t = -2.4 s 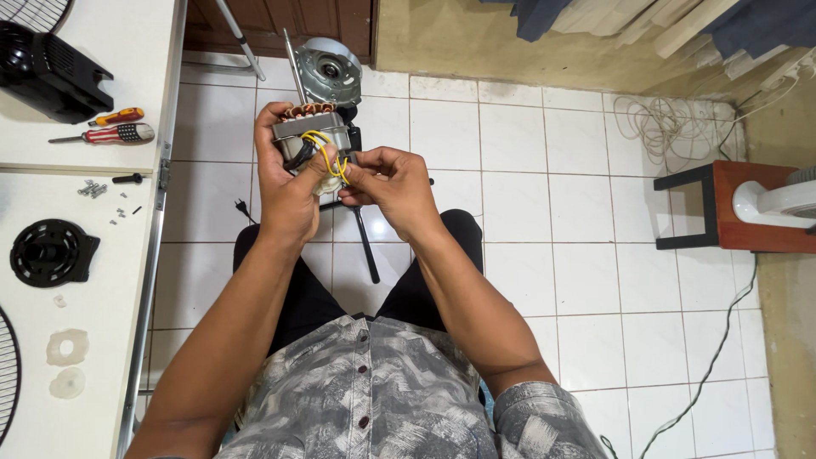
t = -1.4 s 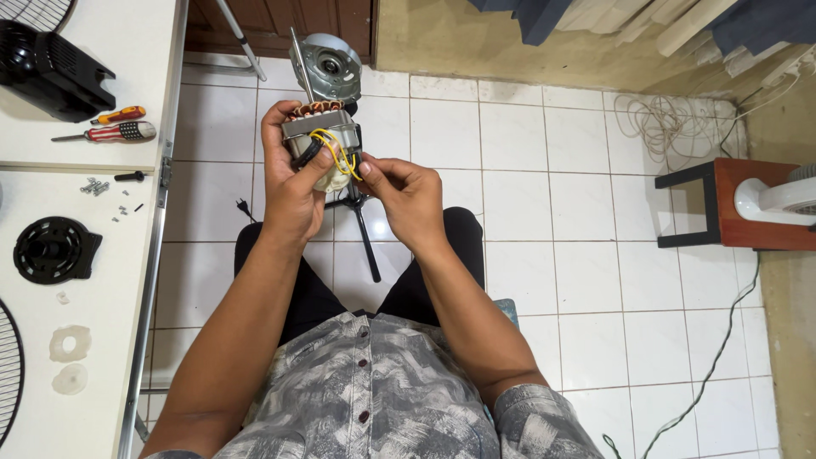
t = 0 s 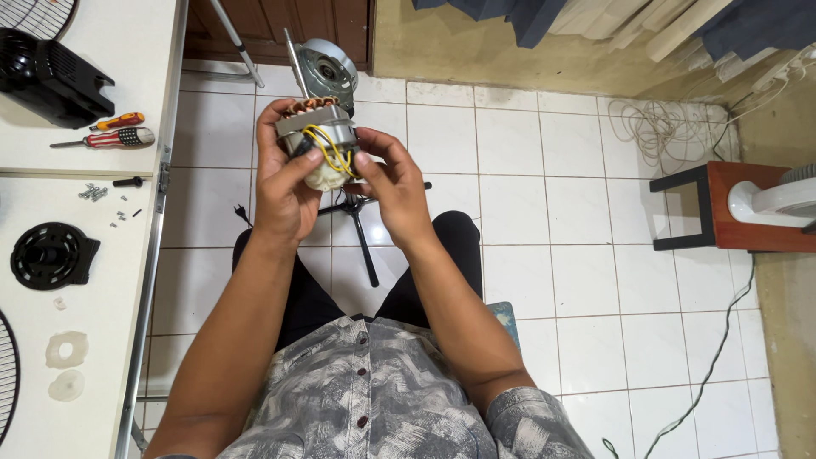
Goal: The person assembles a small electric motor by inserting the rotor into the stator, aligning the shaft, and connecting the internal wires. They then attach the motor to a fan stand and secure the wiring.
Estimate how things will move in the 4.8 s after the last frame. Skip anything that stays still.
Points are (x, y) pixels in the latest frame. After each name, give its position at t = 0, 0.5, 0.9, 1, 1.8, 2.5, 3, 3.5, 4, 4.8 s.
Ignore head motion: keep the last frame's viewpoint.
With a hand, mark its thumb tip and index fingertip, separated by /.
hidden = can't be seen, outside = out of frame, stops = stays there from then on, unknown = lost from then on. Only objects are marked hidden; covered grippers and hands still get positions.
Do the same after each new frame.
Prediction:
fan motor with copper coils, shaft and wires: (319, 140) (332, 153) (344, 161) (347, 161) (366, 157) stops
left hand: (317, 153)/(290, 100) (303, 177)/(307, 115) (313, 179)/(329, 119) (314, 178)/(330, 113) (340, 162)/(335, 154) (360, 212)/(345, 126) (368, 212)/(345, 129) (360, 200)/(343, 126) (338, 159)/(335, 145) (340, 172)/(337, 164)
right hand: (362, 154)/(357, 133) (343, 164)/(357, 122) (359, 151)/(358, 136) (361, 152)/(363, 137) (394, 132)/(362, 137) (390, 136)/(370, 137) (383, 132)/(370, 129) (391, 125)/(364, 125) (394, 124)/(361, 130) (395, 134)/(378, 125)

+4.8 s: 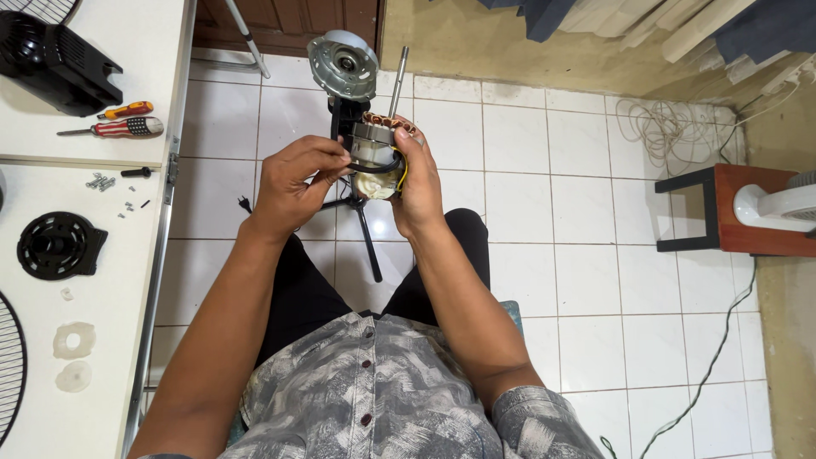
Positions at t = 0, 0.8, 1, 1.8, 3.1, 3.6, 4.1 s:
fan motor with copper coils, shaft and wires: (376, 153) (382, 157) (382, 153) (377, 149) (370, 145) (371, 152) (351, 170)
left hand: (348, 169)/(346, 161) (353, 164)/(357, 151) (353, 155)/(345, 138) (342, 150)/(354, 160) (337, 139)/(328, 142) (353, 167)/(342, 126) (310, 139)/(311, 121)
right hand: (405, 130)/(387, 120) (414, 130)/(376, 126) (415, 128)/(380, 122) (402, 135)/(397, 113) (401, 115)/(370, 119) (394, 127)/(381, 123) (353, 153)/(360, 134)

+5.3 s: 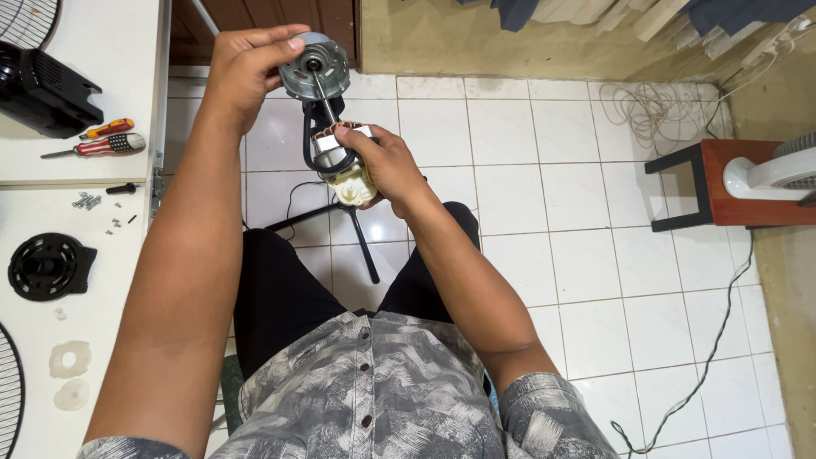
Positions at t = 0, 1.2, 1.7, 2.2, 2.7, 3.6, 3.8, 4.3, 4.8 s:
fan motor with copper coils, shaft and wires: (345, 162) (355, 176) (358, 183) (353, 179) (344, 170) (339, 157) (341, 151) (348, 145) (366, 137)
left hand: (299, 42)/(306, 29) (296, 42)/(300, 60) (310, 64)/(296, 55) (313, 43)/(311, 63) (292, 30)/(308, 59) (274, 28)/(305, 44) (269, 30)/(303, 43) (277, 44)/(306, 51) (283, 50)/(314, 54)
right hand: (341, 129)/(334, 137) (356, 155)/(354, 143) (361, 166)/(363, 146) (352, 160)/(355, 141) (346, 143)/(340, 141) (338, 122)/(332, 133) (342, 108)/(334, 131) (343, 99)/(335, 127) (346, 96)/(358, 123)

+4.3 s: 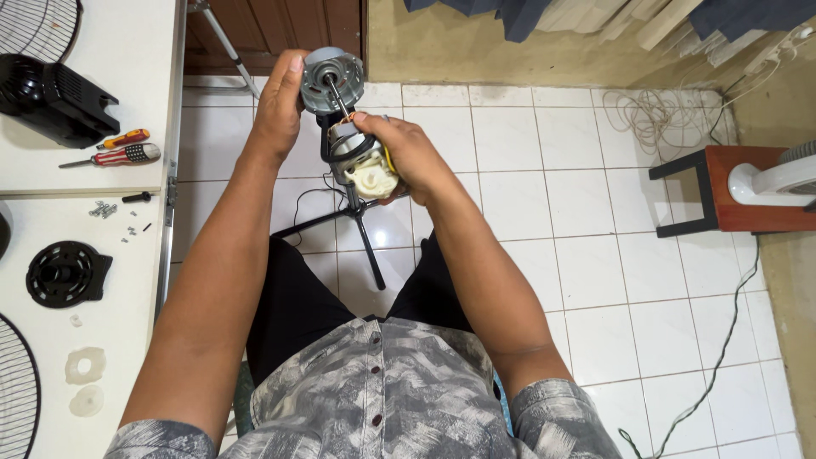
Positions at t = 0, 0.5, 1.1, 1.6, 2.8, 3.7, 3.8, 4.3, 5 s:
fan motor with copper coils, shaft and wires: (362, 156) (379, 148) (351, 128) (342, 117) (346, 118) (346, 119) (345, 120) (342, 117) (340, 115)
left hand: (293, 59)/(320, 65) (300, 65)/(328, 69) (301, 76)/(333, 77) (295, 84)/(328, 77) (298, 84)/(327, 66) (297, 89)/(324, 72) (298, 88)/(325, 72) (297, 90)/(322, 75) (320, 111)/(318, 74)
right hand: (358, 112)/(349, 138) (361, 109)/(371, 134) (340, 88)/(348, 120) (343, 60)/(368, 92) (349, 71)/(346, 115) (352, 70)/(343, 109) (351, 72)/(344, 113) (354, 63)/(347, 116) (371, 96)/(357, 109)

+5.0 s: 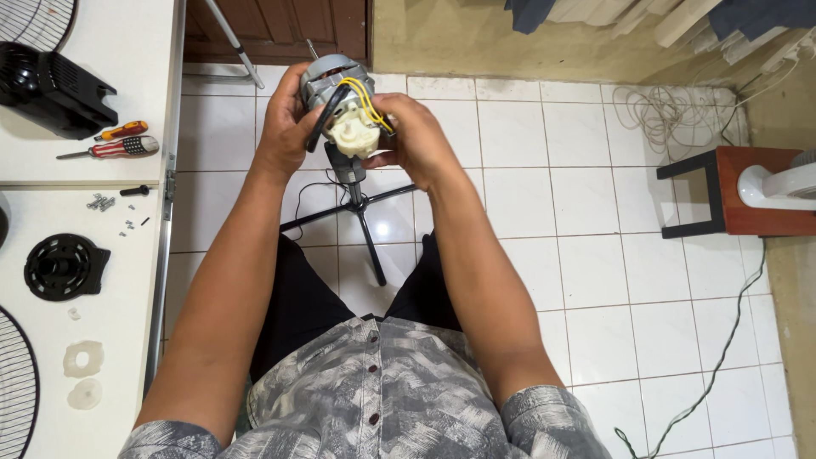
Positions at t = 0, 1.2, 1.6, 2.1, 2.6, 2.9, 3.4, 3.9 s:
left hand: (326, 110)/(325, 71) (319, 97)/(326, 74) (316, 94)/(325, 71) (308, 75)/(324, 59) (305, 71)/(323, 63) (307, 67)/(320, 67) (317, 68)/(327, 55) (313, 65)/(325, 54)
right hand: (378, 95)/(363, 107) (371, 81)/(363, 71) (372, 77)/(362, 66) (367, 79)/(364, 62) (327, 144)/(365, 77) (331, 140)/(367, 73) (323, 148)/(362, 74) (349, 143)/(370, 66)

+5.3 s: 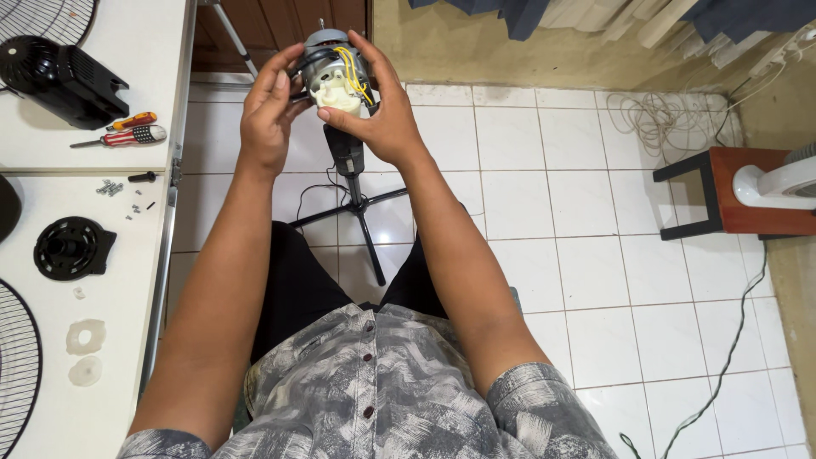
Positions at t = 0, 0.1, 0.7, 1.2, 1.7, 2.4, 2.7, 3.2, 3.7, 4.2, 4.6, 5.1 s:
fan motor with copper coils, shaft and wires: (337, 82) (337, 84) (344, 77) (349, 84) (347, 93) (344, 100) (342, 99) (333, 94) (337, 89) (340, 84) (343, 84) (347, 86)
round grey metal motor end cover: (328, 43) (326, 46) (325, 43) (327, 51) (327, 57) (326, 61) (323, 61) (325, 52) stops
left hand: (281, 74)/(297, 50) (283, 80)/(295, 56) (309, 104)/(314, 108) (331, 123)/(330, 117) (328, 129)/(322, 118) (320, 125)/(314, 122) (320, 125)/(313, 121) (344, 155)/(289, 54) (344, 133)/(297, 45) (341, 138)/(301, 42) (334, 128)/(299, 46) (332, 140)/(292, 63)
right hand: (320, 115)/(354, 33) (325, 117)/(352, 35) (338, 109)/(354, 26) (340, 119)/(357, 33) (335, 126)/(360, 43) (329, 131)/(357, 50) (327, 128)/(356, 47) (310, 128)/(355, 44) (328, 123)/(360, 49) (332, 115)/(362, 40) (345, 101)/(362, 45) (351, 108)/(368, 45)

